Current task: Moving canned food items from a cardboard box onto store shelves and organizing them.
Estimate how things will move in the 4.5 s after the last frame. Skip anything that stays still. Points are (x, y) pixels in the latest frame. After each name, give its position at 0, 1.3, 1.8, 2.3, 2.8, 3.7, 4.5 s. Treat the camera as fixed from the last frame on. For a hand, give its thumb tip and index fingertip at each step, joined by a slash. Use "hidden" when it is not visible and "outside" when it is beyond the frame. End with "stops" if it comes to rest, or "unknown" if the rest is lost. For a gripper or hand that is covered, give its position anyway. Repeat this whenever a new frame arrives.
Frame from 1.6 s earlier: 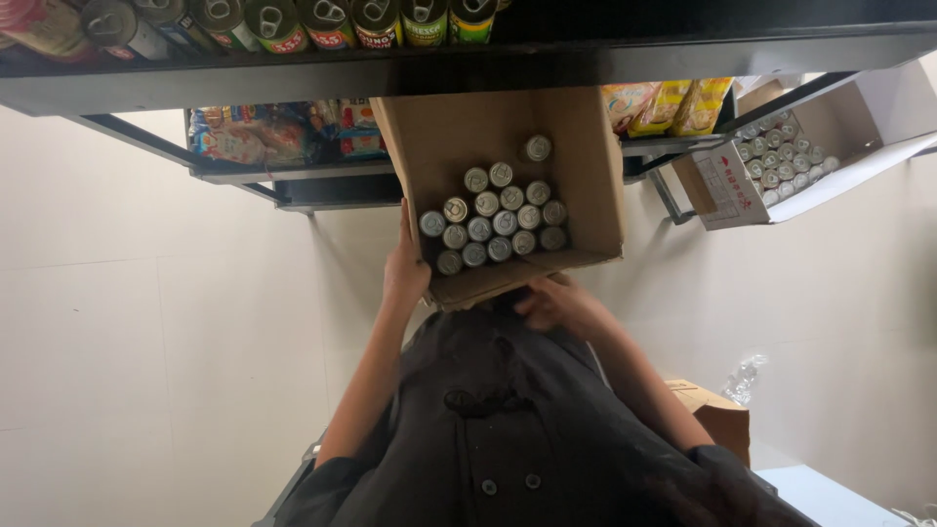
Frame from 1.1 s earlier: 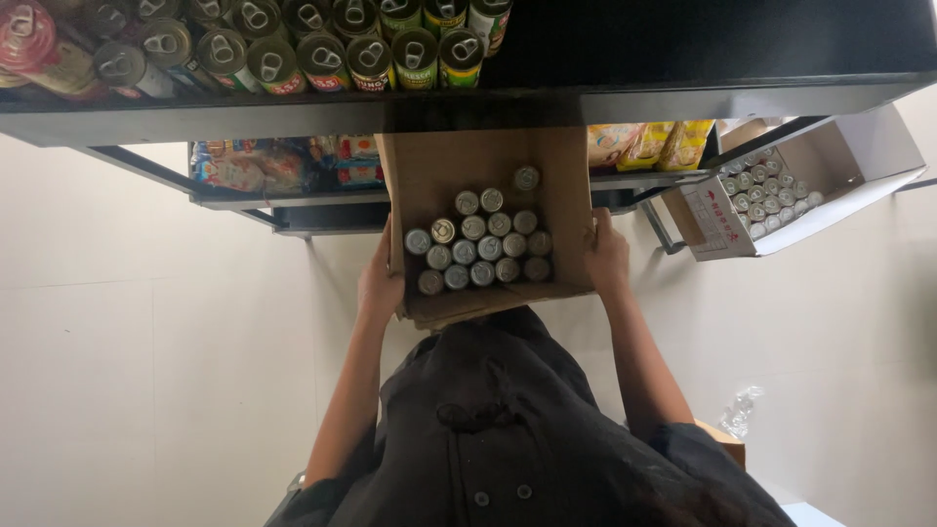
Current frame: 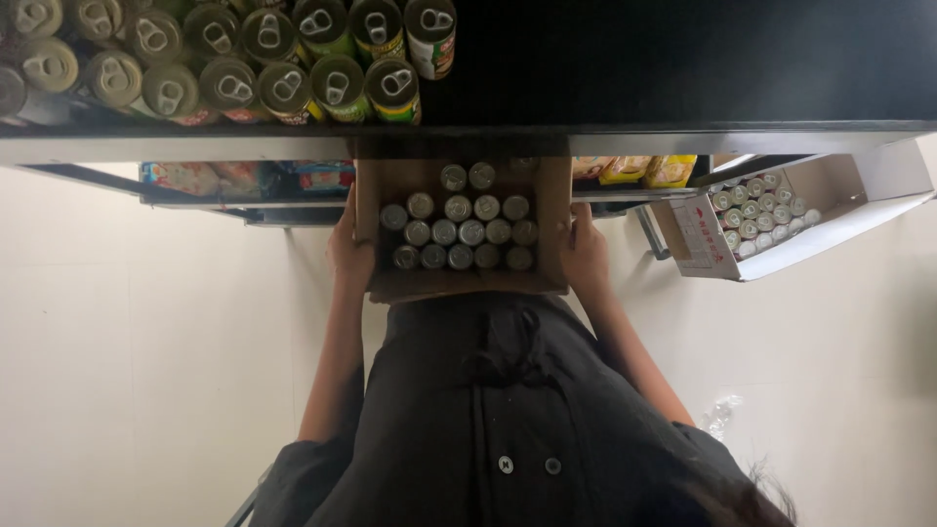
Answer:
green and orange Fresca can: hidden hidden (489, 218) (485, 210) (500, 70) (443, 75) (443, 75)
left hand: (359, 248)/(350, 186) (454, 252)/(446, 217) (480, 220)/(485, 210) (480, 226)/(470, 200) (436, 194)/(436, 185) (463, 239)/(462, 205) (452, 229)/(463, 193)
right hand: (565, 224)/(574, 211) (481, 246)/(464, 211) (516, 189)/(503, 177) (491, 206)/(494, 173) (494, 85)/(514, 25) (480, 247)/(469, 227) (497, 232)/(489, 214)

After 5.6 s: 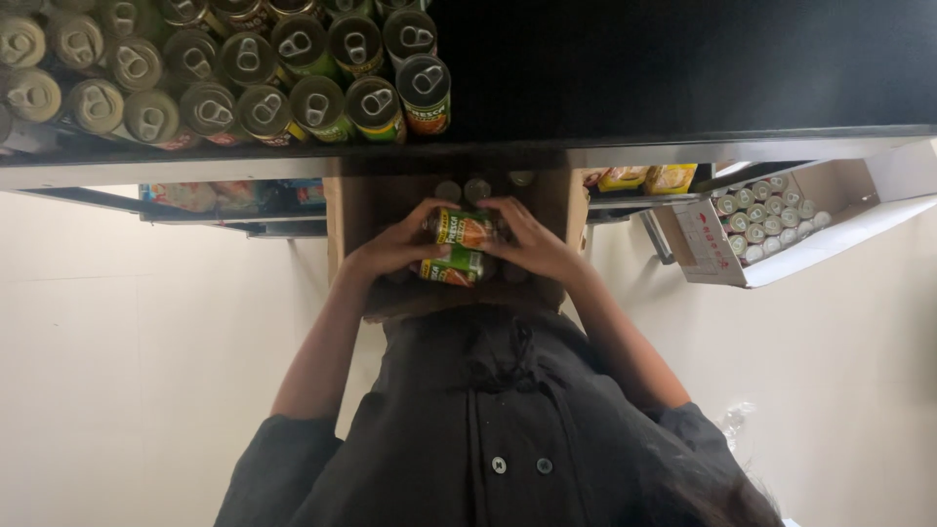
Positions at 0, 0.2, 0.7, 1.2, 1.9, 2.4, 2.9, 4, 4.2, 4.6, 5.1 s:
green and orange Fresca can: (466, 228) (480, 225) (527, 37) (511, 38) outside outside outside outside stops
green and orange Fresca can: (449, 266) (453, 268) (435, 200) (452, 111) (473, 77) (485, 58) (477, 26) outside stops
left hand: (450, 251)/(455, 206) (456, 253)/(455, 191) (440, 157)/(421, 155) (462, 72)/(426, 82) (509, 54)/(469, 31) (447, 44)/(432, 42) (448, 50)/(436, 33) (449, 239)/(447, 220) (436, 245)/(422, 207) (424, 241)/(402, 191) (422, 253)/(408, 216)
right hand: (482, 245)/(481, 203) (484, 244)/(484, 208) (534, 59)/(539, 41) (506, 78)/(529, 38) (494, 128)/(490, 51) (482, 86)/(500, 38) (455, 47)/outside (504, 226)/(493, 244) (497, 233)/(491, 214) (485, 227)/(469, 191) (485, 195)/(505, 158)

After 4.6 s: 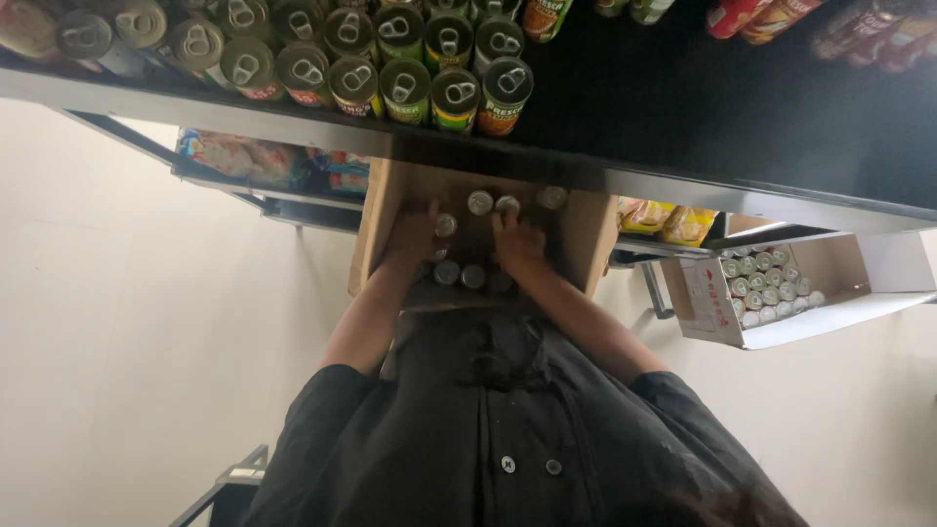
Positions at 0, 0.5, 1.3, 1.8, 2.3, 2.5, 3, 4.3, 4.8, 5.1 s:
green and orange Fresca can: hidden hidden hidden (460, 255) (489, 246) (551, 195) (541, 56) (531, 26) stops
green and orange Fresca can: hidden hidden hidden hidden hidden hidden (501, 250) (548, 82) (528, 76) (528, 76)
left hand: (447, 251)/(434, 199) (443, 263)/(436, 225) (449, 256)/(438, 234) (458, 242)/(435, 238) (435, 241)/(431, 229) (431, 232)/(435, 220) (489, 232)/(484, 219) (509, 161)/(513, 126) (468, 227)/(471, 214) (439, 269)/(440, 246)
right hand: (507, 249)/(498, 212) (514, 218)/(540, 186) (499, 238)/(499, 225) (457, 277)/(461, 237) (491, 280)/(474, 233) (548, 235)/(569, 146) (530, 92)/(553, 26) (537, 101)/(587, 44) (565, 131)/(565, 103) (491, 239)/(483, 237)

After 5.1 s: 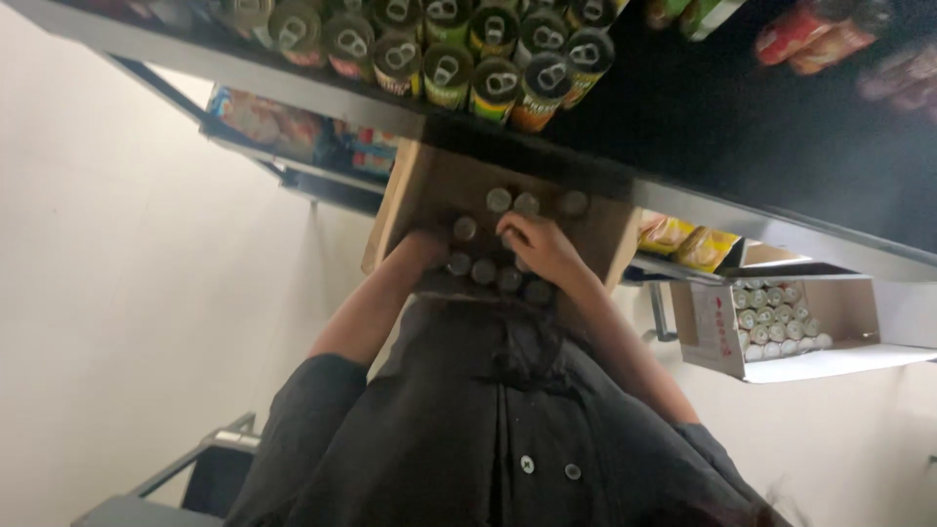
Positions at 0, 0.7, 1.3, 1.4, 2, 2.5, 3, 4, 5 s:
green and orange Fresca can: hidden hidden (476, 235) (494, 235) (568, 234) (571, 119) (576, 120) (591, 125) (591, 125)
green and orange Fresca can: hidden hidden (452, 247) (466, 248) (473, 248) (507, 202) (602, 156) (633, 106) (634, 101)
left hand: (456, 257)/(460, 234) (470, 268)/(466, 244) (487, 229)/(472, 209) (496, 210)/(495, 224) (479, 262)/(467, 235) (511, 221)/(498, 158) (565, 160)/(556, 87) (616, 151)/(618, 20) (619, 123)/(609, 18)
right hand: (515, 231)/(508, 228) (497, 269)/(497, 262) (515, 247)/(514, 238) (511, 243)/(516, 214) (569, 270)/(563, 221) (571, 144)/(598, 91) (558, 190)/(585, 142) (609, 128)/(640, 77) outside

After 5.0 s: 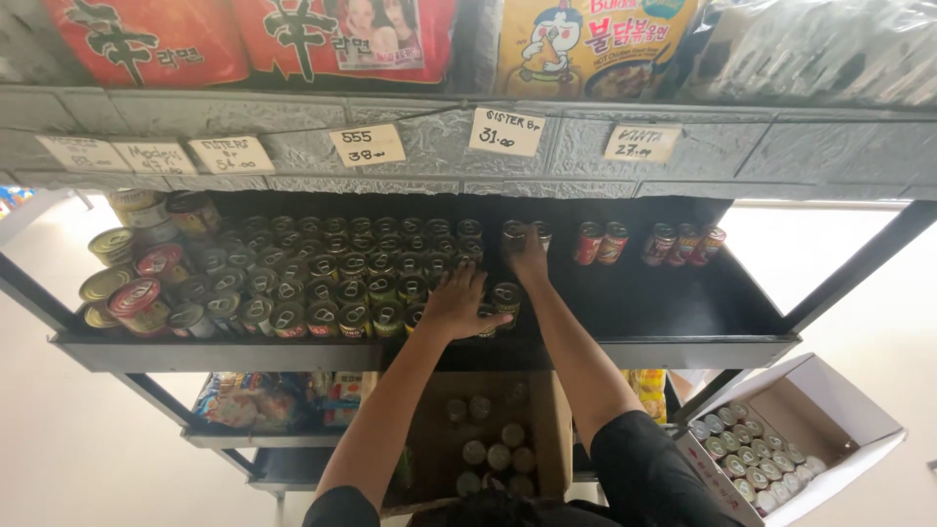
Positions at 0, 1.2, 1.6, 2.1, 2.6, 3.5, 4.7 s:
green and orange Fresca can: (505, 305) (505, 305) (505, 305) (505, 305) (503, 285) (487, 265) (487, 265)
green labeled can: (514, 240) (495, 240) (495, 240) (495, 240) (495, 240) (495, 240) hidden
green and white labeled can: (540, 236) (540, 239) (528, 246) (539, 242) (524, 250) stops
left hand: (510, 321)/(481, 270) (512, 324)/(484, 274) (515, 325)/(487, 276) (515, 324)/(488, 275) (514, 326)/(486, 274) (474, 397)/(474, 396) (419, 471)/(415, 452)
right hand: (507, 240)/(514, 234) (539, 240)/(542, 227) (535, 250)/(542, 234) (535, 255)/(557, 227) (510, 293)/(514, 271) (539, 372)/(520, 382) (462, 481)/(455, 471)

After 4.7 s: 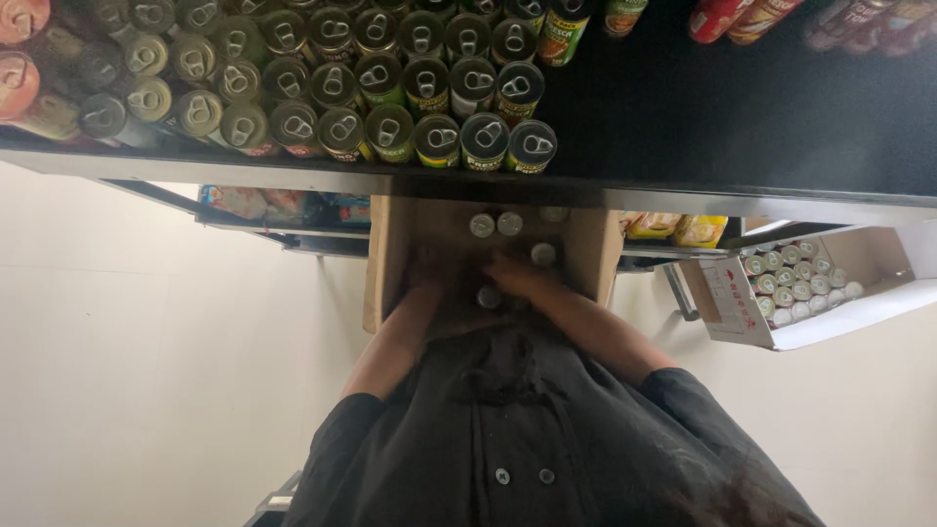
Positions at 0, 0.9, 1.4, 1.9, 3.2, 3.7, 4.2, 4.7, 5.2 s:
green and orange Fresca can: hidden (474, 287) (605, 71) (574, 59) (574, 83) stops
green can with food picture: hidden (561, 263) (624, 181) (617, 189) (615, 286) (598, 285) (599, 282) (595, 278) (594, 288)
left hand: (448, 259)/(444, 240) (470, 288)/(483, 238) (600, 81)/(631, 10) (547, 80)/(570, 28) (505, 257)/(527, 230) (472, 283)/(481, 269) (470, 279)/(486, 264) (499, 299)/(496, 269) (523, 289)/(516, 243)
right hand: (490, 278)/(484, 266) (589, 252)/(575, 214) (662, 153)/(668, 134) (652, 165)/(656, 151) (632, 257)/(625, 252) (612, 253)/(608, 251) (615, 251)/(611, 248) (611, 246)/(607, 244) (607, 254)/(604, 254)

